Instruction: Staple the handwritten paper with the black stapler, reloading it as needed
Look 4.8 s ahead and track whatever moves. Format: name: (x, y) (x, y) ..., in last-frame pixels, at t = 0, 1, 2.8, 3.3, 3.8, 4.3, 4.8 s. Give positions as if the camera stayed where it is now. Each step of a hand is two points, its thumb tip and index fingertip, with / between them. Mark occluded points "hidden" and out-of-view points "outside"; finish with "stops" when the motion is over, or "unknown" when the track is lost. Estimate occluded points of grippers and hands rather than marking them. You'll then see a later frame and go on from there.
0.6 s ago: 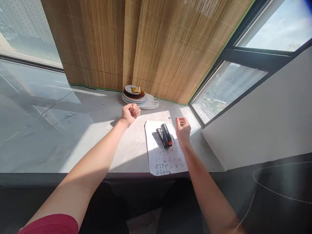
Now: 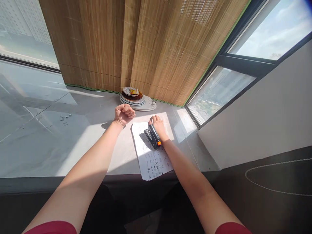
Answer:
black stapler: (154, 136) (154, 136) (154, 136) (154, 136) (154, 136) (153, 116) (152, 114)
left hand: (127, 101)/(121, 110) (139, 112)/(132, 115) (142, 116)/(139, 116) (137, 111)/(134, 111) (137, 110)/(134, 111) (135, 100)/(144, 106) (135, 102)/(143, 107)

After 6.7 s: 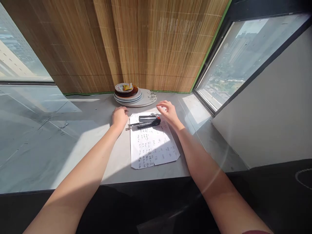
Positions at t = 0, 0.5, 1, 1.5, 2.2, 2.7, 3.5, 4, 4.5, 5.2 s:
black stapler: (148, 122) (148, 116) (150, 114) (151, 114) (153, 116) (162, 104) (158, 111) (156, 111) (155, 110) (153, 110)
handwritten white paper: (153, 142) (153, 142) (153, 142) (153, 142) (153, 142) (153, 142) (138, 152) (139, 152) stops
left hand: (129, 113)/(128, 112) (133, 106)/(134, 105) (140, 114)/(142, 114) (141, 116)/(143, 116) (144, 120)/(144, 111) (144, 119)/(147, 117) (140, 123)/(152, 119) (139, 125)/(153, 120) stops
right hand: (157, 107)/(156, 109) (150, 118)/(150, 114) (152, 117)/(152, 114) (151, 117)/(151, 115) (153, 119)/(151, 114) (162, 107)/(162, 103) (160, 115)/(154, 109) (160, 114)/(151, 107) (160, 115)/(151, 108) (153, 111)/(149, 109)

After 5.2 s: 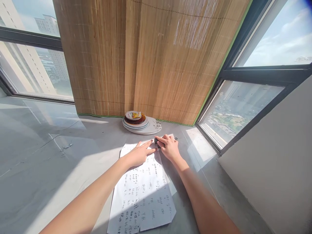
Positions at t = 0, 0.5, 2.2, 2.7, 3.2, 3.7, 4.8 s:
black stapler: (160, 142) (162, 141) (128, 167) (128, 167) (128, 167) (128, 167) (142, 172)
left hand: (142, 155)/(156, 152) (143, 156)/(156, 151) (126, 139)/(122, 142) (85, 166)/(93, 156) (80, 170)/(93, 159) (122, 172)/(129, 159) (125, 172)/(129, 158)
right hand: (159, 141)/(155, 138) (168, 142)/(161, 135) (164, 143)/(163, 138) (121, 147)/(123, 140) (141, 147)/(139, 142) (146, 146)/(146, 152) (155, 171)/(154, 165)

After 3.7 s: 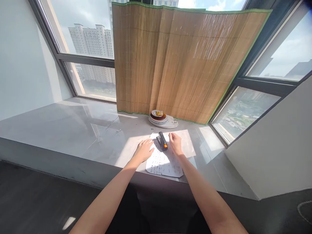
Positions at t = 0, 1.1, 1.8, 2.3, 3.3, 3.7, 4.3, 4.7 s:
black stapler: (162, 141) (168, 145) (167, 144) (166, 145) (167, 147) (165, 146) (170, 144) (171, 143)
left hand: (153, 148)/(156, 142) (154, 148)/(156, 141) (155, 148)/(153, 138) (154, 147)/(153, 139) (152, 153)/(150, 146) (158, 134)/(157, 130) (153, 136)/(155, 134) (154, 137)/(158, 137)
right hand: (169, 134)/(168, 138) (174, 151)/(173, 147) (173, 150)/(174, 143) (172, 152)/(172, 143) (172, 152)/(173, 148) (171, 151)/(170, 143) (178, 148)/(176, 143) (182, 149)/(177, 147)

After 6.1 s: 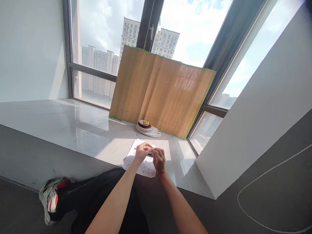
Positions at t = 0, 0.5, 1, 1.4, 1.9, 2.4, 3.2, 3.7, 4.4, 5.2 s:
black stapler: (152, 152) (151, 151) (150, 154) (150, 152) (149, 150) (149, 149) (149, 149) (149, 149) (149, 149) (154, 145)
left hand: (152, 151)/(151, 148) (144, 143)/(145, 147) unknown
right hand: (153, 153)/(149, 149) (164, 142)/(162, 144) (163, 145)/(162, 145) (151, 147)/(152, 145) (150, 151)/(149, 147) (150, 150)/(149, 147) (151, 151)/(149, 147) (151, 151)/(149, 148) (151, 150)/(149, 147) (153, 146)/(153, 142)

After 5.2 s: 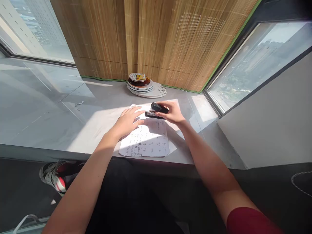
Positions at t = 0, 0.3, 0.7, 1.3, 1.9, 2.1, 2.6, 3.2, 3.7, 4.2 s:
black stapler: (157, 110) (170, 108) (169, 107) (168, 106) (166, 106) (166, 106) (166, 106) (166, 106) (176, 99) (144, 112)
left hand: (144, 121)/(146, 116) (143, 122)/(143, 123) (157, 117)/(162, 113) (159, 118)/(163, 114) (159, 119)/(164, 114) (159, 119)/(164, 114) (159, 118)/(163, 114) (159, 118)/(162, 115) (159, 117)/(162, 112) (122, 108)/(127, 111)
right hand: (155, 114)/(154, 107) (169, 110)/(167, 106) (168, 108)/(165, 102) (165, 104)/(163, 100) (165, 104)/(162, 103) (165, 103)/(162, 104) (165, 103)/(162, 103) (164, 106)/(162, 109) (175, 102)/(175, 92) (143, 118)/(140, 107)

